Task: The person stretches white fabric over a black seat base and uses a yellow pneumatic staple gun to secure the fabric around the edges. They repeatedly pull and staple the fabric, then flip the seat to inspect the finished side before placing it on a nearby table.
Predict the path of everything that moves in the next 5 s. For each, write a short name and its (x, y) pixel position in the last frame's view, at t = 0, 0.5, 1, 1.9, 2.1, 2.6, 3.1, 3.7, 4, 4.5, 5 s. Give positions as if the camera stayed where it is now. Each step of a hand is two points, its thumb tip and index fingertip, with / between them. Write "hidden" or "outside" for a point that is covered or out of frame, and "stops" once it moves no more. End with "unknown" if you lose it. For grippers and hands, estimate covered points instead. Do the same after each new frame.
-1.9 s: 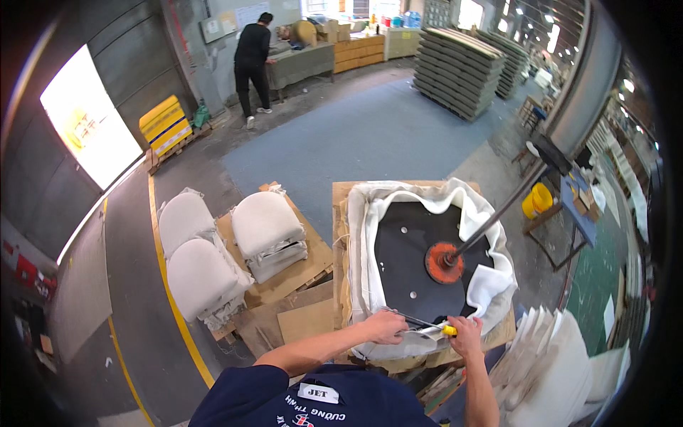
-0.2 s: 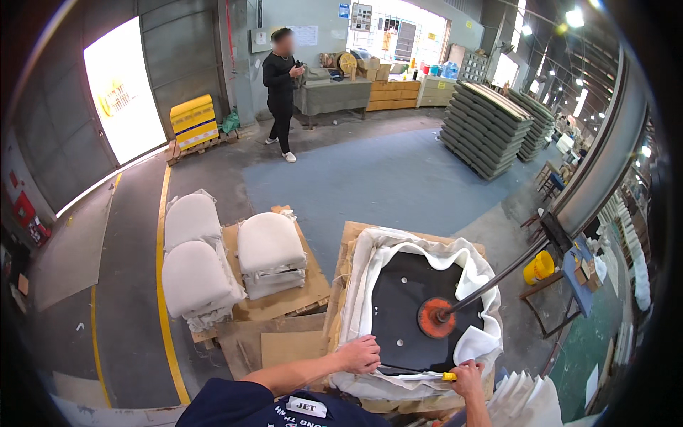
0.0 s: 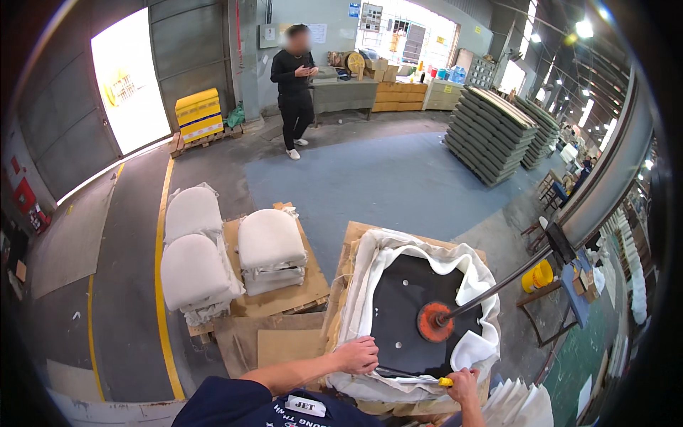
yellow-handled screwdriver: (442, 381) (452, 376) (452, 376) (457, 360) (456, 363) (477, 373) outside outside outside outside outside
left hand: (376, 365)/(370, 363) (375, 365)/(368, 363) (374, 364)/(366, 362) (372, 363)/(365, 362) (372, 364)/(366, 362) (371, 363)/(365, 362) (370, 368)/(364, 365) (372, 345)/(374, 341) (368, 336)/(363, 334) (368, 328)/(358, 329) (369, 325)/(358, 327)
right hand: (448, 386)/(446, 381) (457, 384)/(455, 378) (451, 385)/(451, 378) (449, 367)/(457, 357) (452, 373)/(458, 360) (466, 377)/(472, 372) outside outside (408, 426)/outside outside outside

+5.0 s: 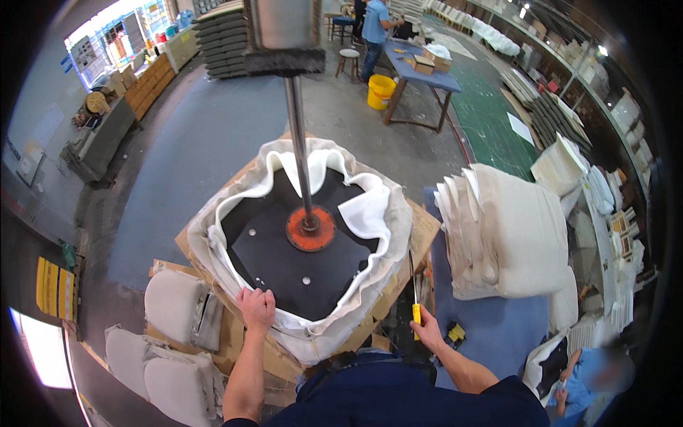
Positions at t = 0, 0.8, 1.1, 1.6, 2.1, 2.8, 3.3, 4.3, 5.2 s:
black seat base with white fabric cover: (299, 246) (297, 243) (297, 245) (297, 243) (314, 245) (299, 239) (302, 239) (298, 240) (304, 237)
yellow-handled screwdriver: (416, 314) (398, 202) stops
yellow pneumatic staple gun: (456, 334) (456, 334) (456, 334) (456, 334) (456, 334) (448, 338) (444, 362) (392, 339) (394, 339)
wooden turntable board: (304, 256) (304, 256) (304, 256) (300, 257) (332, 264) (313, 248) (303, 252) stops
left hand: (269, 292)/(266, 302) (271, 294)/(268, 303) (275, 295)/(271, 304) (281, 301)/(278, 308) (269, 318)/(265, 316) (282, 321)/(279, 309) (309, 317)/(308, 310) (358, 313)/(354, 302) (363, 313)/(359, 302)
right hand: (411, 322)/(418, 305) (407, 304)/(420, 290) (410, 294)/(421, 283) (411, 274)/(419, 265) (429, 386)/(429, 385) (431, 341)/(455, 338) (429, 364)/(441, 360) (376, 344)/(393, 335) (382, 346)/(394, 339)

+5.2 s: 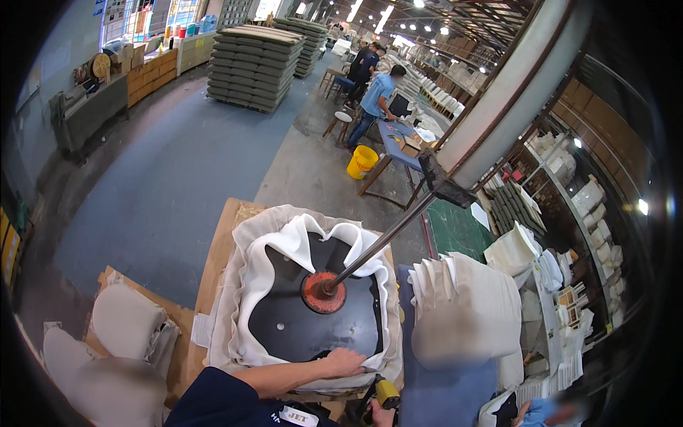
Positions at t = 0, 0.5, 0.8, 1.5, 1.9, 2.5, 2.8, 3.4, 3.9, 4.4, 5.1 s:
yellow pneumatic staple gun: (386, 394) (389, 396) (386, 396) (381, 399) (378, 399) (380, 398) (377, 377) (374, 364) (381, 355) (385, 347) (361, 382)
left hand: (363, 372)/(357, 363) (359, 373)/(354, 364) (358, 373)/(353, 364) (354, 372)/(349, 364) (353, 373)/(347, 365) (354, 365)/(350, 357) (355, 359)/(351, 352) (354, 354)/(353, 346) (333, 356)/(329, 346) (311, 357)/(304, 357) (319, 361)/(312, 361)
right hand: (372, 400)/(381, 394) (373, 403)/(378, 401) (370, 404)/(371, 404) (367, 404)/(368, 405) (363, 404)/(367, 401) (367, 404)/(373, 395) (367, 384)/(366, 382) (363, 372)/(362, 369) (369, 363)/(370, 362) (376, 355)/(375, 352) (350, 391)/(348, 383)

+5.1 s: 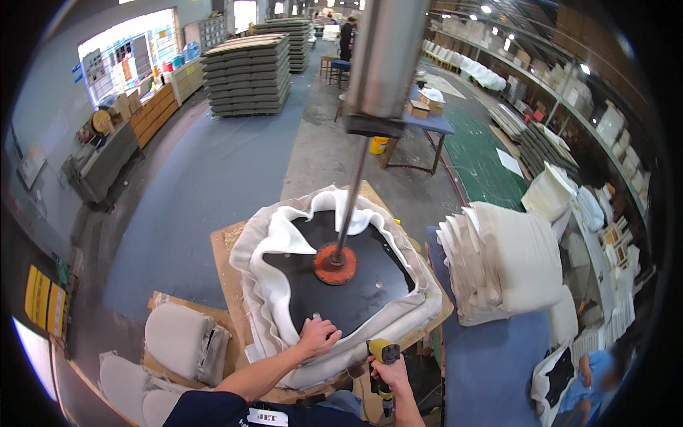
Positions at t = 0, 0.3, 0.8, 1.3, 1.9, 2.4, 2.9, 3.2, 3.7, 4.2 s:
yellow pneumatic staple gun: (383, 353) (384, 357) (389, 354) (375, 347) (359, 345) (417, 335) (408, 321) (401, 316) (397, 316) (390, 320)
left hand: (339, 335)/(333, 337) (343, 337)/(336, 340) (351, 352)/(339, 340) (343, 340)/(338, 336) (338, 339)/(338, 331) (351, 348)/(362, 328) (374, 346)/(387, 328) (377, 346)/(387, 327) (373, 350)/(384, 329) (366, 351)/(378, 331)
right hand: (373, 364)/(372, 356) (374, 366)/(374, 355) (377, 360)/(377, 353) (364, 358)/(363, 352) (350, 353)/(355, 347) (405, 341)/(405, 339) (398, 331)/(397, 326) (393, 326)/(394, 327) (389, 327)/(390, 325) (381, 331)/(382, 331)

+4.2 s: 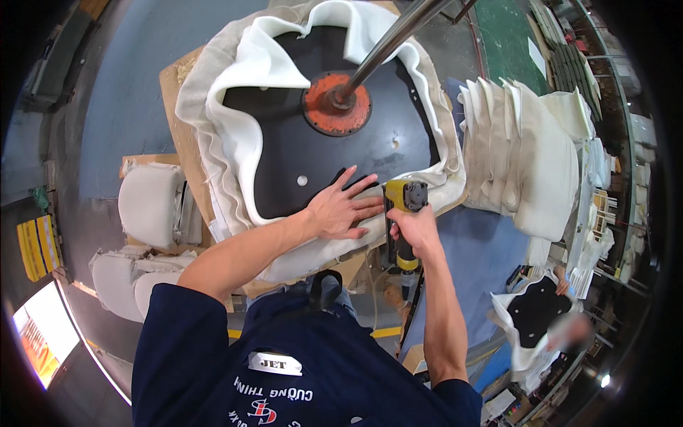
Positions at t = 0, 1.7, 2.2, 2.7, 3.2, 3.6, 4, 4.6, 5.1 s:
black seat base with white fabric cover: (320, 133) (315, 139) (316, 140) (331, 131) (320, 121) (300, 111) (302, 116) (319, 119) (317, 117)
yellow pneumatic staple gun: (404, 199) (373, 217) (354, 225) (414, 292) (441, 265) (442, 250) (446, 259) stops
wooden turntable board: (313, 144) (313, 144) (313, 144) (327, 149) (353, 143) (338, 147) (329, 143) (317, 140) (317, 140)
left hand: (366, 232)/(383, 206) (348, 240)/(360, 211) (326, 257)/(340, 224) (263, 213)/(284, 203) (288, 217)/(283, 199) (269, 197)/(253, 185) (241, 175)/(227, 162) (268, 222)/(263, 212) (241, 201)/(248, 205)
right hand: (391, 212)/(391, 211) (366, 229)/(366, 229) (347, 233)/(348, 229) (402, 301)/(406, 281) (433, 270)/(448, 269) (433, 256)/(451, 251) (418, 247)/(423, 238) (324, 241)/(309, 249) (257, 229)/(255, 237)

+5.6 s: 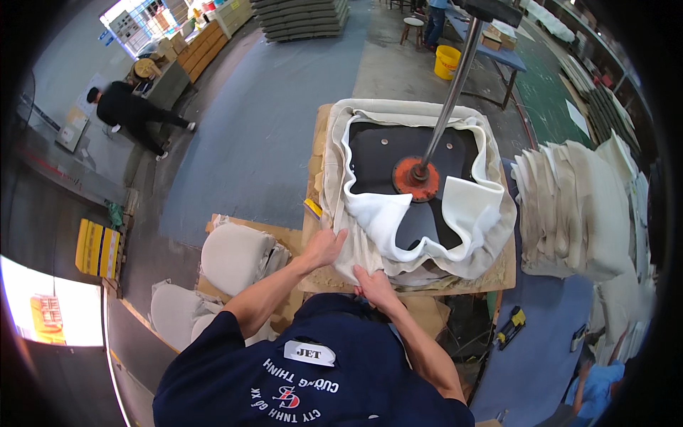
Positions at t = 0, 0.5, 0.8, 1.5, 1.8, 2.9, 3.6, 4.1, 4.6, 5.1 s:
black seat base with white fabric cover: (416, 192) (416, 193) (412, 192) (407, 186) (408, 185) (415, 192) (420, 198) (425, 201) (432, 200) (434, 191)
left hand: (346, 230)/(334, 247) (334, 238)/(329, 256) (337, 265)/(336, 289) (314, 264)/(298, 284) (310, 257)/(298, 281) (437, 293)/(440, 301) (465, 278)/(465, 274) (441, 276)/(450, 277) (439, 286)/(439, 294) (417, 271)/(418, 281)
right hand: (355, 265)/(355, 285) (356, 275)/(350, 300) (344, 274)/(338, 301) (376, 266)/(365, 281) (401, 261)/(390, 271) (477, 269)/(466, 276) (481, 273)/(482, 290) (481, 284)/(477, 304) (486, 283)/(480, 300) (490, 278)/(485, 298)

